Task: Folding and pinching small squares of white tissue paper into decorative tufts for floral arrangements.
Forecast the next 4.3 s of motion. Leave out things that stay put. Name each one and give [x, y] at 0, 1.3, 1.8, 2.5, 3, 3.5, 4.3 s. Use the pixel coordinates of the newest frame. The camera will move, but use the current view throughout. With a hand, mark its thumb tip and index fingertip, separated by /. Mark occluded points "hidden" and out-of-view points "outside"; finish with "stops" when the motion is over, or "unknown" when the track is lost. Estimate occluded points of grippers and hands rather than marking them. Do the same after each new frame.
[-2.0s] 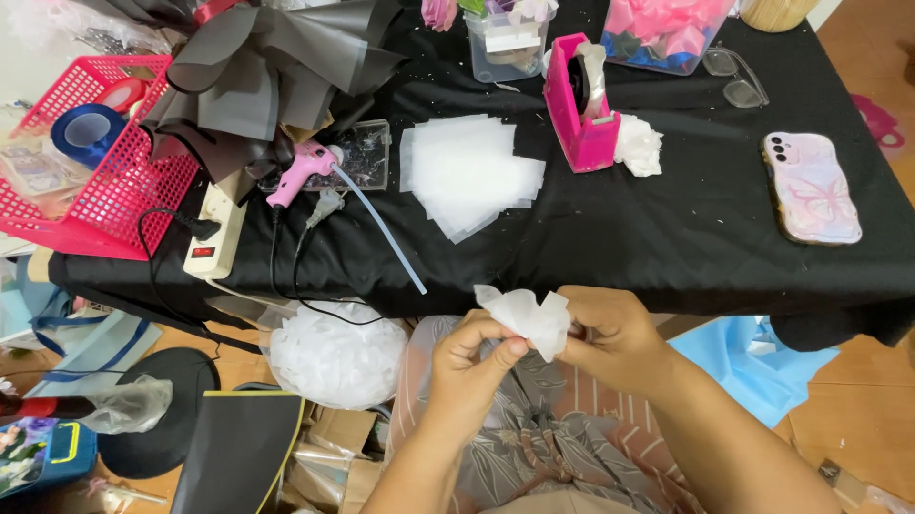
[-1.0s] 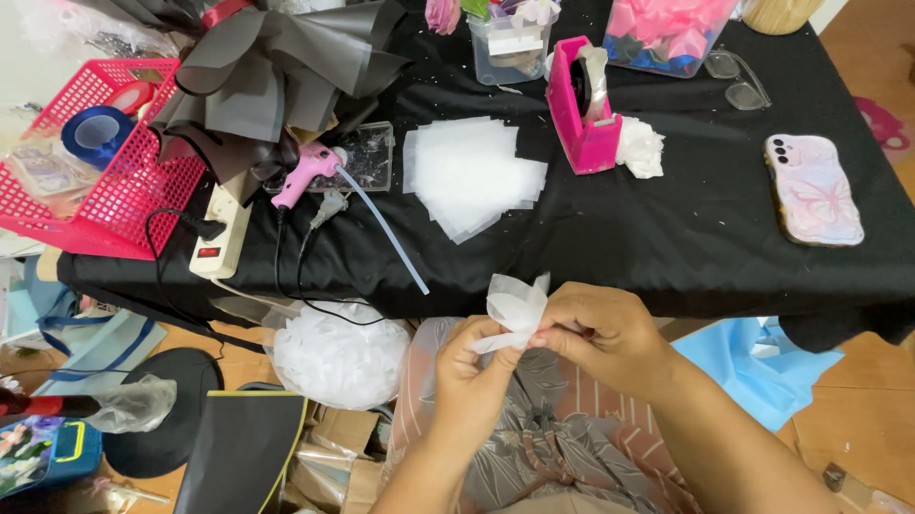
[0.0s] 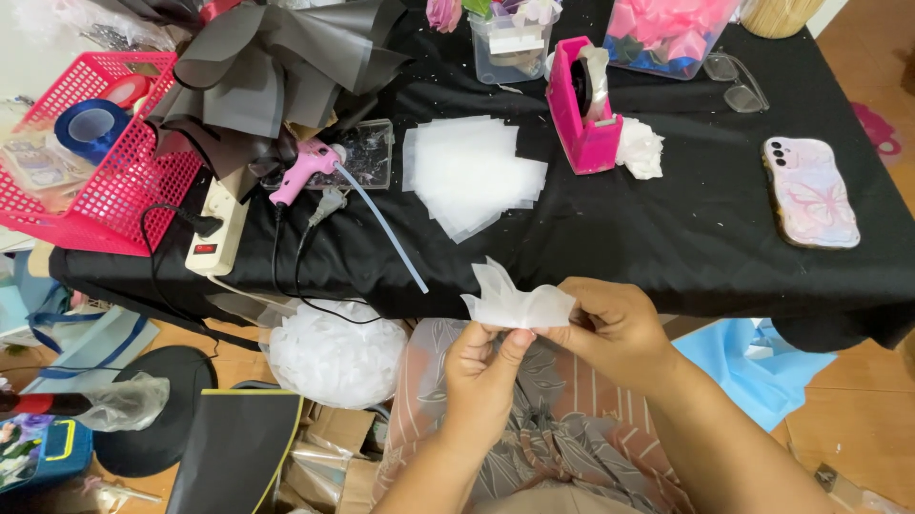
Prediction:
white tissue paper tuft: [515, 303] [522, 308] [532, 311] [524, 313] [517, 336] [470, 330] hidden
left hand: [524, 331]/[526, 313] [522, 335]/[513, 336] [518, 341]/[521, 327] [557, 392]/[550, 321] [554, 405]/[537, 388] [484, 364]/[509, 351] [303, 404]/[272, 388]
right hand: [538, 323]/[549, 331] [532, 328]/[533, 324] [538, 318]/[551, 321] [522, 363]/[546, 223] [509, 376]/[539, 220] [504, 423]/[467, 304] [340, 369]/[333, 368]

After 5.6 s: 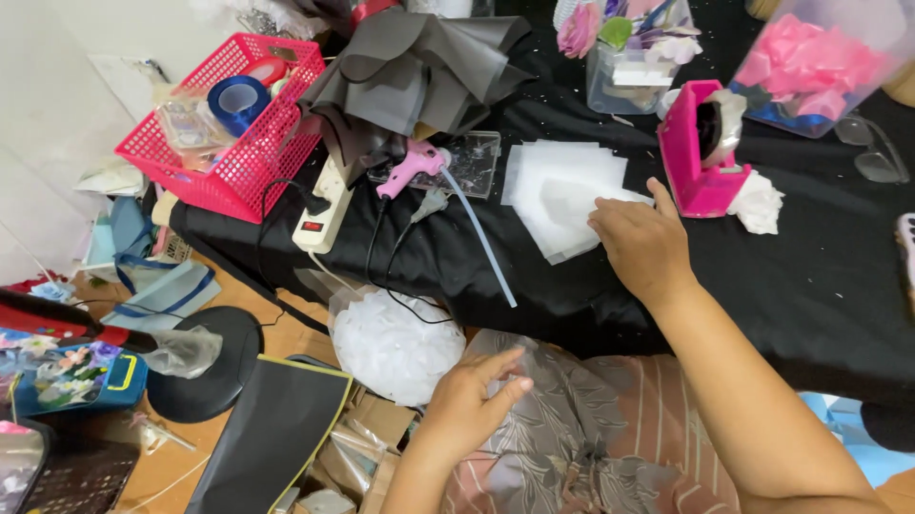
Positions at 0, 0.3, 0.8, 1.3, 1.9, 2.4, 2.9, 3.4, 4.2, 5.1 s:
white tissue paper square: [579, 204] [546, 309] [594, 346] [609, 355] [606, 344] [604, 343] [618, 359] [597, 363] [605, 357] [643, 390]
left hand: [528, 383]/[523, 351] [456, 321]/[544, 301] [554, 332]/[595, 311] [569, 355]/[609, 338] [598, 360]/[601, 368] [585, 357]/[584, 337] [597, 368]/[593, 350] [586, 363]/[585, 350] [602, 371]/[596, 353] [642, 396]/[631, 393]
right hand: [596, 216]/[600, 219] [578, 338]/[587, 339] [626, 388]/[612, 388] [639, 354]/[654, 321] [653, 351]/[674, 310] [612, 386]/[615, 346] [624, 367]/[628, 350] [607, 383]/[607, 372] [636, 394]/[621, 381] [639, 394]/[636, 382]

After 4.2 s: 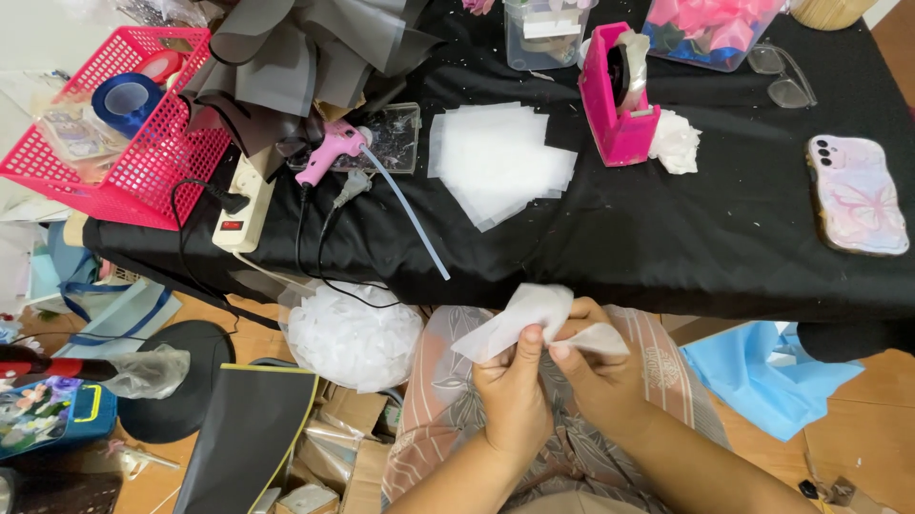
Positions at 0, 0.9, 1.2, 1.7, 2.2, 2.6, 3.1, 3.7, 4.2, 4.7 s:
white tissue paper square: [532, 316] [567, 342] [568, 345] [563, 343] [552, 355] [551, 354] [566, 361] [548, 348] [572, 346] [557, 367]
left hand: [532, 330]/[527, 313] [567, 348]/[558, 347] [563, 348]/[552, 342] [548, 346]/[537, 343] [560, 356]/[546, 355] [550, 356]/[534, 343] [553, 355]/[539, 352] [547, 347]/[541, 333] [560, 347]/[555, 320] [564, 355]/[566, 351]
right hand: [560, 347]/[546, 337] [562, 347]/[560, 336] [562, 346]/[566, 335] [576, 352]/[559, 341] [564, 350]/[563, 351] [563, 354]/[565, 360] [562, 368]/[552, 337] [571, 338]/[551, 334] [567, 341]/[576, 346] [571, 348]/[568, 345]

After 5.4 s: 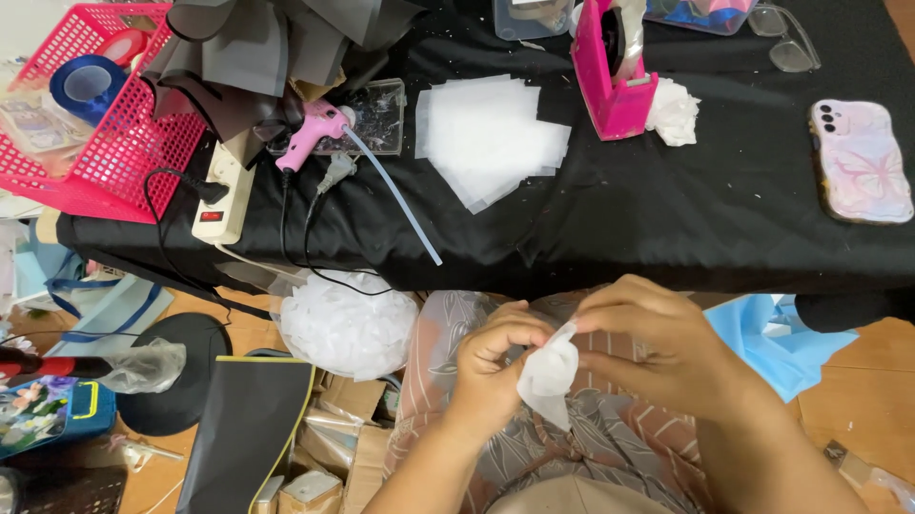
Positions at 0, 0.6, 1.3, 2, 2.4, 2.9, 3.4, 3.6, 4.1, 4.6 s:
white tissue paper square: [549, 371] [533, 371] [515, 330] [551, 374] [536, 398] [508, 345] [555, 384] [556, 375] [576, 353] [565, 337]
left hand: [558, 348]/[552, 348] [556, 360]/[550, 358] [545, 337]/[548, 308] [573, 355]/[565, 332] [570, 378]/[571, 371] [545, 332]/[538, 325] [565, 346]/[566, 338] [542, 322]/[556, 334] [535, 320]/[550, 335] [581, 353]/[571, 347]
right hand: [577, 359]/[572, 329] [574, 333]/[572, 340] [565, 335]/[560, 327] [568, 337]/[575, 334] [572, 379]/[582, 381] [555, 339]/[546, 327] [556, 346]/[580, 353] [570, 325]/[570, 312] [602, 322]/[603, 311] [608, 269]/[595, 256]

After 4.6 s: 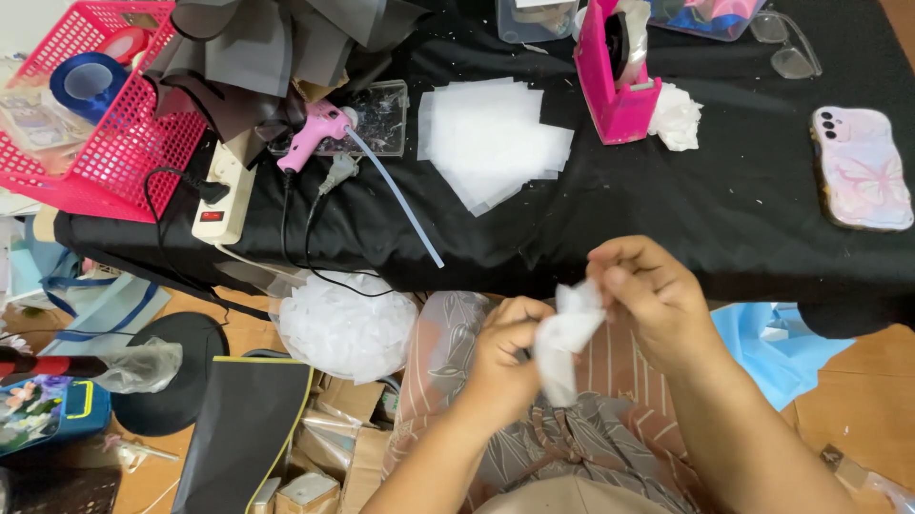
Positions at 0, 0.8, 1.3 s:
white tissue paper square: [566, 338] [513, 301] [495, 299]
left hand: [582, 354]/[573, 349] [549, 324]/[542, 312] [530, 315]/[519, 302]
right hand: [609, 271]/[596, 258] [552, 321]/[557, 328] [550, 299]/[558, 298]

